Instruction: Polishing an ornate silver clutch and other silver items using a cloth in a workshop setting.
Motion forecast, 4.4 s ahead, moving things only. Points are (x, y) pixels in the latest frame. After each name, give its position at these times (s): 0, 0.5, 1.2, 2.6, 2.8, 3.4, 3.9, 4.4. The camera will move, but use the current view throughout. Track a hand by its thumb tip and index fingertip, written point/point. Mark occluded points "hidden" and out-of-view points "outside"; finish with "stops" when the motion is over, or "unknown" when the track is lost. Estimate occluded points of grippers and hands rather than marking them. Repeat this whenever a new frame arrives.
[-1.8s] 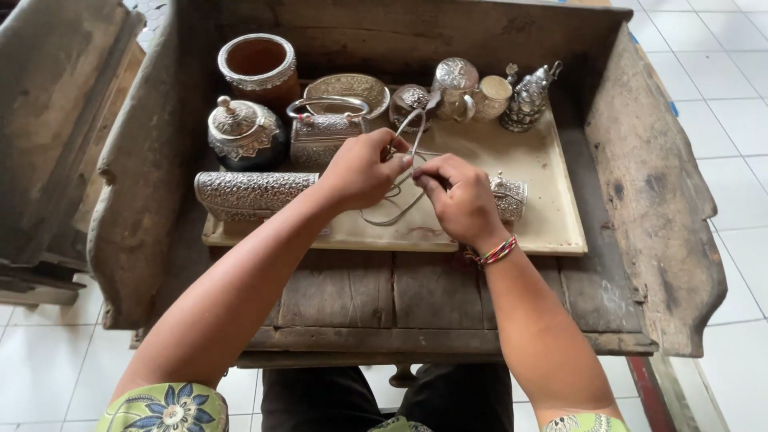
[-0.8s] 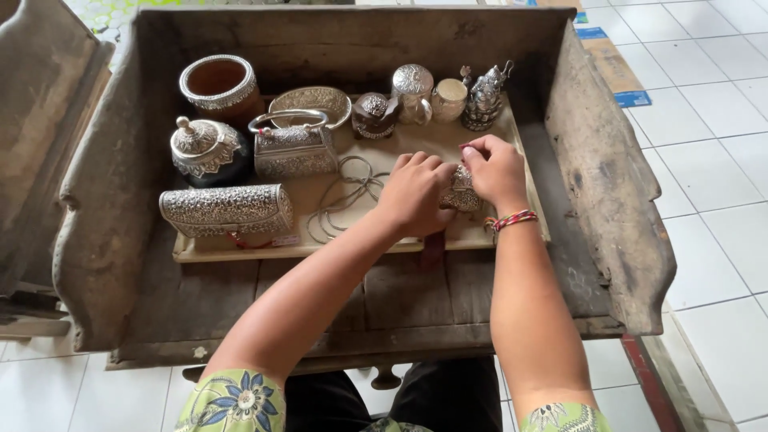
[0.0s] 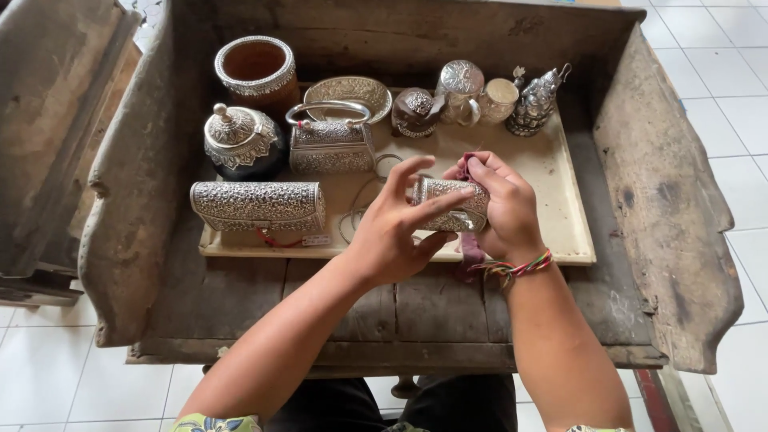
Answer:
small ornate silver clutch with hinged flap: (452, 205) (457, 185) (446, 205) (395, 213) (396, 217) (415, 231) (420, 215) (435, 217)
maroon polishing cloth: (468, 164) (483, 157) hidden (464, 190) (466, 193) (481, 198) (453, 184) (453, 172)
left hand: (447, 231)/(470, 187) (448, 234)/(456, 243) (400, 231)/(393, 164) (390, 192)/(414, 217) (395, 192)/(423, 202) (404, 202)/(425, 237) (403, 226)/(430, 197) (429, 243)/(452, 190)
right hand: (477, 161)/(468, 162) (492, 156)/(485, 157) (461, 172)/(450, 172) (473, 174)/(463, 187) (479, 179)/(472, 188) (495, 183)/(486, 191) (463, 169)/(448, 178) (458, 157)/(445, 164)

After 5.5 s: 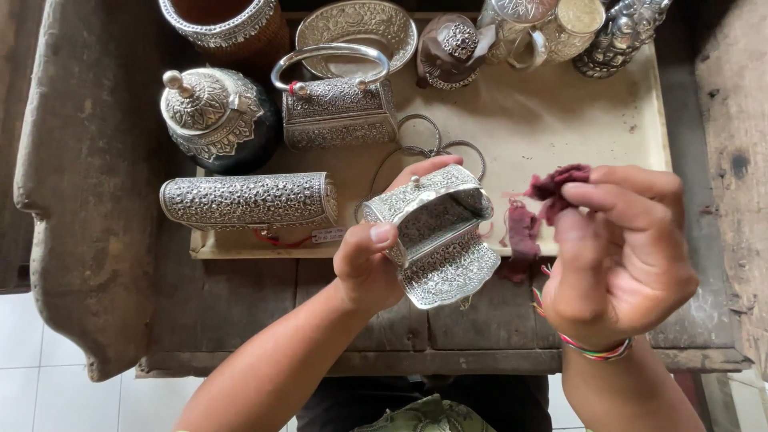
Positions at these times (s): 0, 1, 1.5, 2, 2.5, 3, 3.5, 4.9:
maroon polishing cloth: (557, 188) (446, 215) (441, 219) hidden hidden hidden (409, 269) (409, 268)
left hand: (391, 232)/(454, 164) (412, 251)/(445, 156) (402, 253)/(446, 159) (396, 246)/(439, 163) (411, 256)/(442, 168) (398, 254)/(448, 166) (404, 269)/(451, 164) (403, 251)/(454, 174)
right hand: (578, 212)/(579, 194) (463, 234)/(457, 218) (425, 272)/(430, 214) (435, 242)/(436, 210) (427, 253)/(425, 247) (428, 275)/(431, 267) (445, 285)/(415, 234) (442, 268)/(424, 214)

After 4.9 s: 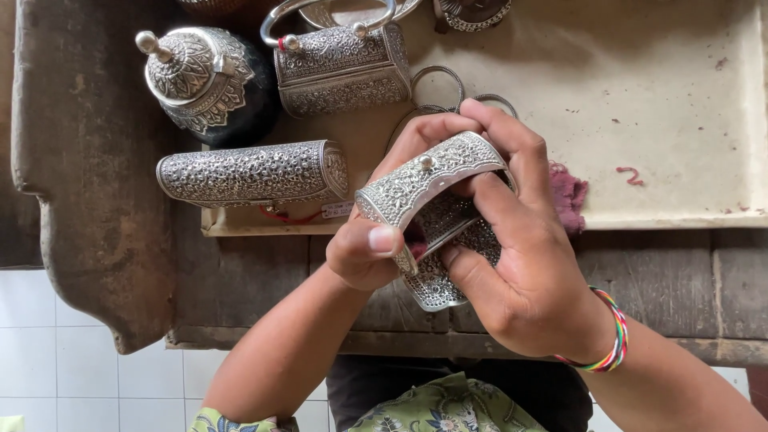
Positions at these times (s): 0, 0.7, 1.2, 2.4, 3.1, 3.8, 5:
small ornate silver clutch with hinged flap: (434, 210) (420, 190) (415, 177) (425, 184) (425, 184) (411, 188) (398, 193)
maroon polishing cloth: (416, 248) (394, 217) hidden hidden hidden hidden hidden
left hand: (398, 232)/(470, 133) (364, 190)/(448, 104) (399, 210)/(437, 112) (405, 193)/(442, 116) (440, 209)/(436, 103) (432, 238)/(409, 100) (417, 249)/(400, 101)
right hand: (456, 248)/(434, 184) (501, 235)/(491, 193) (409, 300)/(399, 213) (407, 311)/(397, 214) (410, 271)/(412, 157) (489, 255)/(440, 165) (469, 299)/(430, 181)

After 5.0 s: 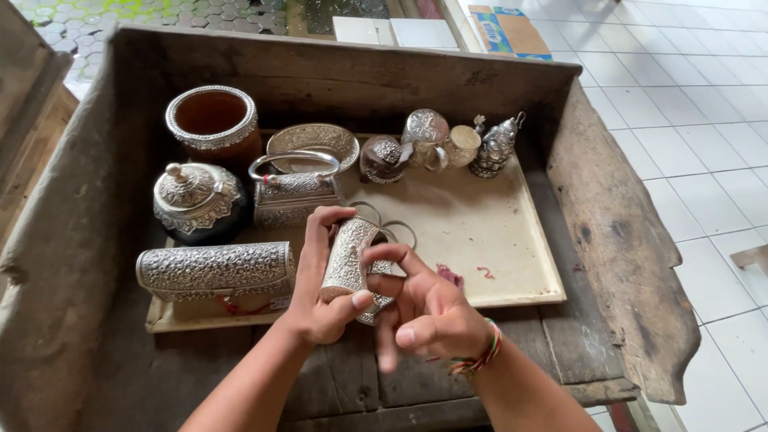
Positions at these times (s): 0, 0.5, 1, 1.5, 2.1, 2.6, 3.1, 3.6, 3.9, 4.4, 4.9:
small ornate silver clutch with hinged flap: (354, 264) (351, 259) (359, 259) (360, 274) (357, 281) (364, 293) (366, 294) (355, 278) (353, 275) (376, 289) (365, 286)
maroon polishing cloth: hidden hidden (408, 273) (414, 255) (487, 225) (469, 246) (459, 257) (397, 322) (368, 324) hidden hidden
left hand: (368, 292)/(353, 215) (364, 283)/(350, 210) (356, 275)/(354, 206) (343, 254)/(380, 228) (354, 264)/(382, 241) (349, 229)/(403, 275) (355, 231)/(396, 276) (318, 212)/(394, 271) (321, 228)/(379, 278) (356, 233)/(349, 274) (339, 225)/(360, 270)
right hand: (399, 337)/(369, 263) (379, 329)/(363, 265) (407, 290)/(400, 272) (415, 265)/(428, 259) (491, 239)/(504, 225) (475, 251)/(485, 239) (465, 263)/(474, 252) (389, 329)/(390, 311) (370, 335)/(363, 319) (367, 322)/(368, 333) (368, 325)/(368, 322)

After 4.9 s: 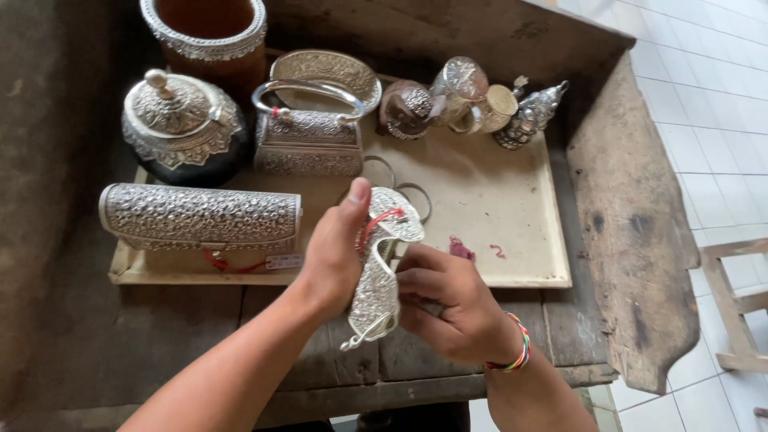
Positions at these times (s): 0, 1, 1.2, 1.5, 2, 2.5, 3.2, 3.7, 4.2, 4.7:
small ornate silver clutch with hinged flap: (384, 258) (380, 243) (382, 237) (395, 254) (382, 237) (380, 232) (383, 229) (383, 240) stops
left hand: (362, 184)/(378, 239) (343, 168)/(403, 222) (346, 162)/(394, 181) (378, 185)/(395, 200) (363, 171)/(376, 189) (364, 173)/(379, 194) (369, 171)/(385, 198) (371, 175)/(381, 202) (368, 172)/(382, 198) (370, 175)/(378, 204)
right hand: (393, 306)/(388, 300) (375, 279)/(380, 287) (372, 276)/(371, 276) (361, 306)/(352, 277) (373, 283)/(367, 273) (391, 266)/(393, 270) (389, 273)/(392, 290) (376, 281)/(388, 290) (364, 289)/(361, 261) (367, 284)/(365, 284)

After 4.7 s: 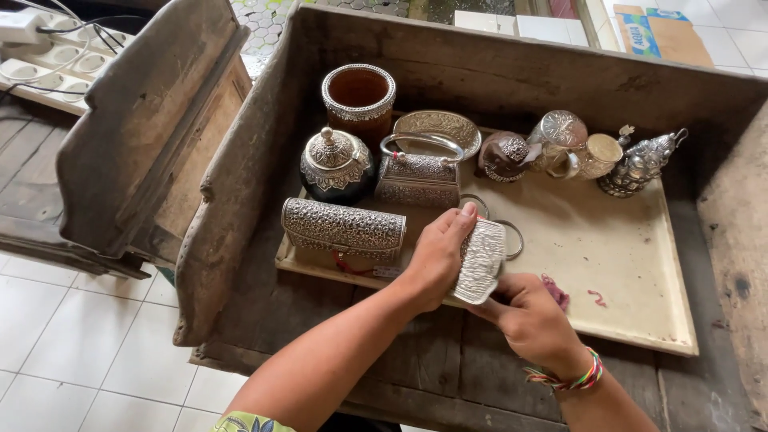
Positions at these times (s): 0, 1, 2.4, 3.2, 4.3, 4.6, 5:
small ornate silver clutch with hinged flap: (480, 260) (487, 266) (459, 277) (445, 259) (471, 268) (482, 277) (476, 264)
maroon polishing cloth: hidden hidden (544, 275) (551, 273) (498, 241) hidden hidden
left hand: (474, 205)/(479, 232) (478, 207)/(482, 233) (458, 247)/(512, 254) (440, 204)/(496, 241) (472, 208)/(513, 234) (483, 217)/(500, 243) (468, 202)/(482, 236)
right hand: (462, 300)/(460, 300) (456, 303)/(445, 281) (562, 288)/(528, 286) (564, 277)/(544, 270) (501, 259)/(502, 245) (481, 276)/(475, 232) (494, 285)/(487, 215)

